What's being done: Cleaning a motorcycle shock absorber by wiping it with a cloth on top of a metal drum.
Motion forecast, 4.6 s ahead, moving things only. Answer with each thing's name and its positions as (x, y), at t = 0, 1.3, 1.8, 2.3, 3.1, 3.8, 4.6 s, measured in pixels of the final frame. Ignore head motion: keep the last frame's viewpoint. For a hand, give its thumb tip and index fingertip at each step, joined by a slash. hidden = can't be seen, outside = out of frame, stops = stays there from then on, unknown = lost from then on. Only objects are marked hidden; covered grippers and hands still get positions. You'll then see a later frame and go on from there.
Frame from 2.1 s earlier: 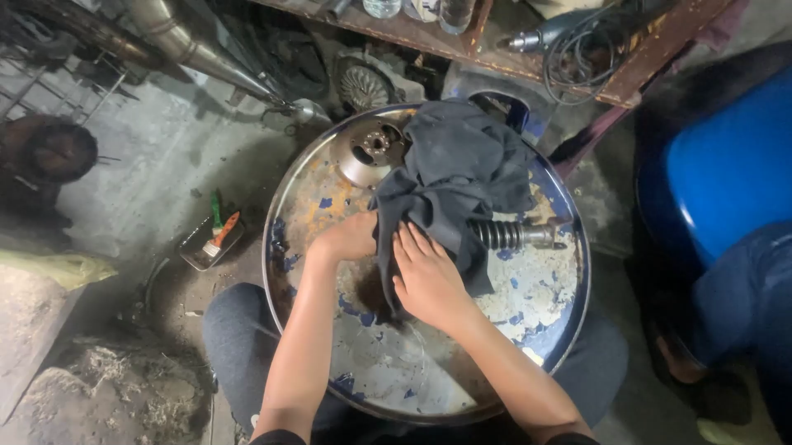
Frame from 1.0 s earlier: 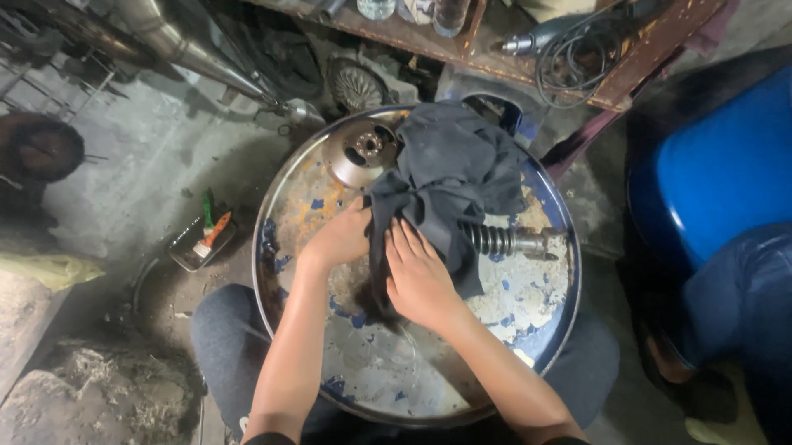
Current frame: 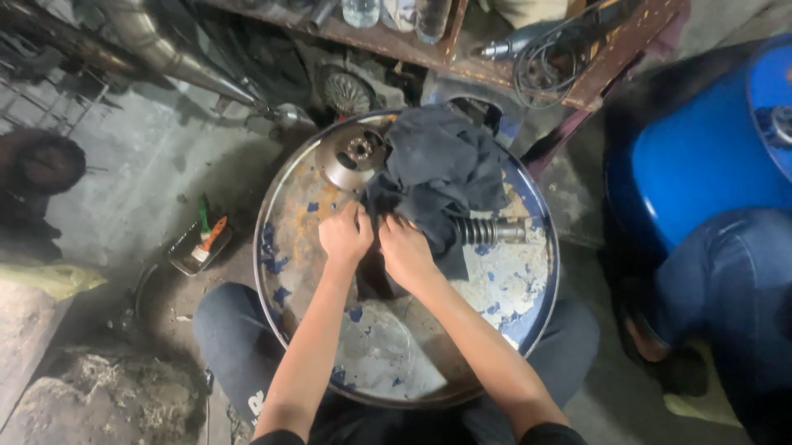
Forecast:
coil-spring shock absorber: (470, 230) (470, 238) (477, 255) (470, 250) (465, 227) stops
left hand: (363, 210)/(359, 217) (350, 217)/(355, 243) (357, 234)/(359, 253) (349, 224)/(351, 242) (360, 222)/(355, 229) (348, 215)/(352, 221) (354, 217)/(353, 225)
right hand: (385, 251)/(379, 219) (376, 272)/(374, 230) (381, 284)/(377, 245) (379, 301)/(374, 254) (380, 278)/(378, 238) (377, 274)/(376, 232) (378, 272)/(377, 228)

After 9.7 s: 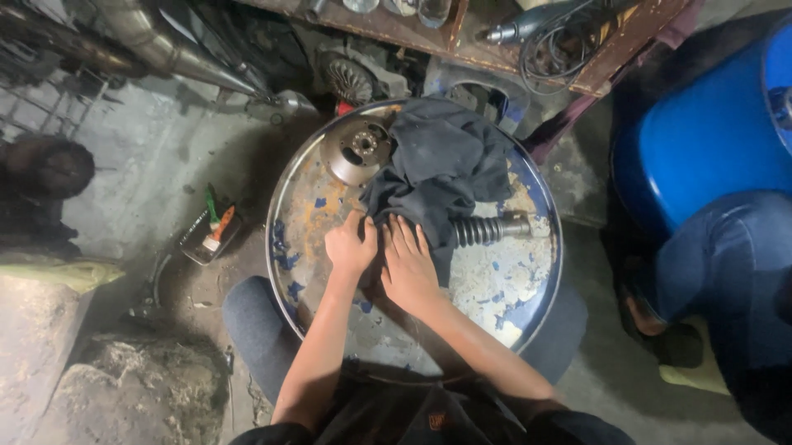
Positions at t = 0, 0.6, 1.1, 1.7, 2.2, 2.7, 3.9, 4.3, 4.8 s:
right hand: (384, 268)/(384, 228) (390, 273)/(384, 242) (386, 289)/(389, 247) (389, 283)/(387, 244) (386, 279)/(388, 240) (388, 269)/(389, 230) (390, 285)/(389, 244) stops

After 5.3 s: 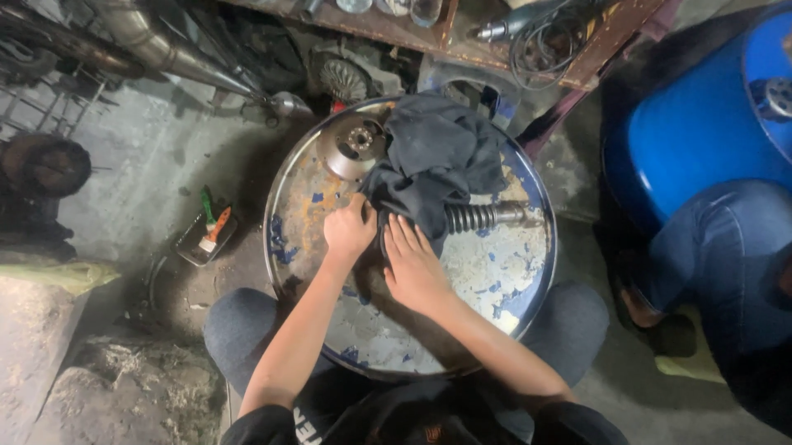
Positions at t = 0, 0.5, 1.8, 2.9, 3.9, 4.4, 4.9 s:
right hand: (385, 270)/(387, 230) (400, 253)/(401, 216) (396, 277)/(393, 237) (395, 241)/(391, 218) (398, 247)/(394, 223) (393, 231)/(391, 214) (394, 234)/(391, 215)

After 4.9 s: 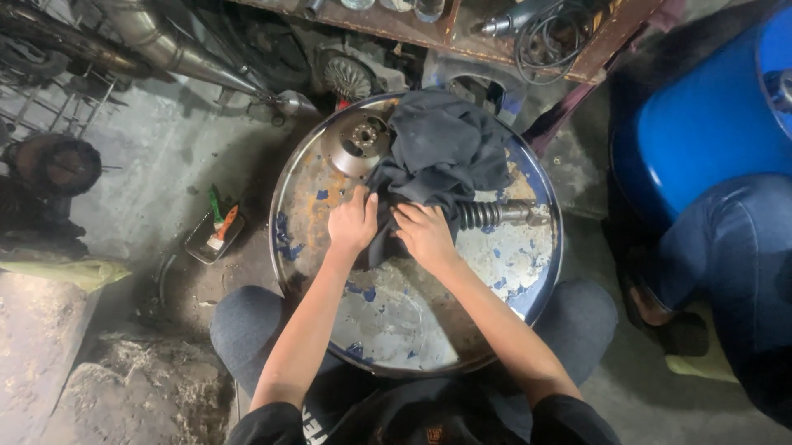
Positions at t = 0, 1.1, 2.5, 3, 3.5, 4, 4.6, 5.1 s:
coil-spring shock absorber: (474, 214) (471, 212) (470, 213) (482, 214) (481, 211) (485, 230) (489, 222) (488, 222)
left hand: (373, 196)/(367, 198) (374, 196)/(367, 195) (376, 195)/(367, 193) (372, 191)/(365, 193) (375, 194)/(367, 198) (382, 208)/(377, 213) (370, 227)/(378, 205) (369, 230)/(378, 206)
right hand: (397, 232)/(394, 213) (385, 233)/(392, 216) (396, 229)/(386, 213) (429, 234)/(410, 209) (411, 236)/(399, 204) (418, 240)/(408, 222) (408, 232)/(405, 218) (412, 227)/(406, 213)

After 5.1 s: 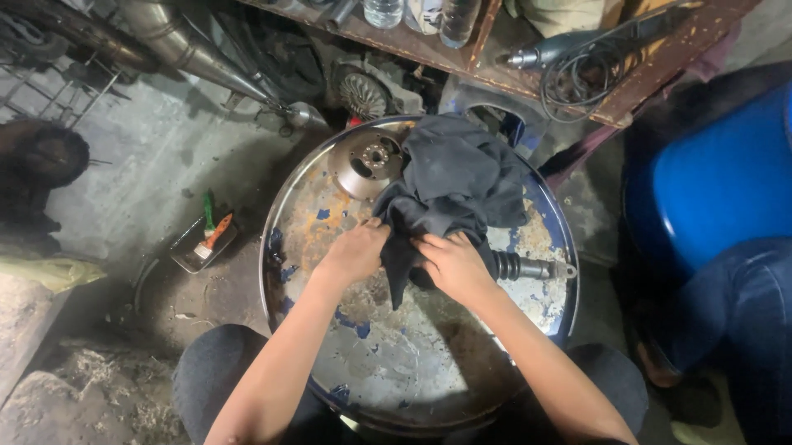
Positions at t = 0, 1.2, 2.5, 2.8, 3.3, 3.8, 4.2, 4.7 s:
left hand: (371, 260)/(383, 235) (371, 247)/(376, 251) (371, 251)/(381, 253) (369, 251)/(382, 249) (367, 251)/(381, 251) (369, 254)/(382, 242) (368, 252)/(378, 247) (372, 253)/(378, 249)
right hand: (420, 263)/(415, 246) (411, 320)/(414, 260) (402, 323)/(406, 262) (402, 320)/(402, 255) (392, 321)/(413, 265) (400, 296)/(411, 248) (404, 297)/(411, 246) (398, 319)/(406, 263)

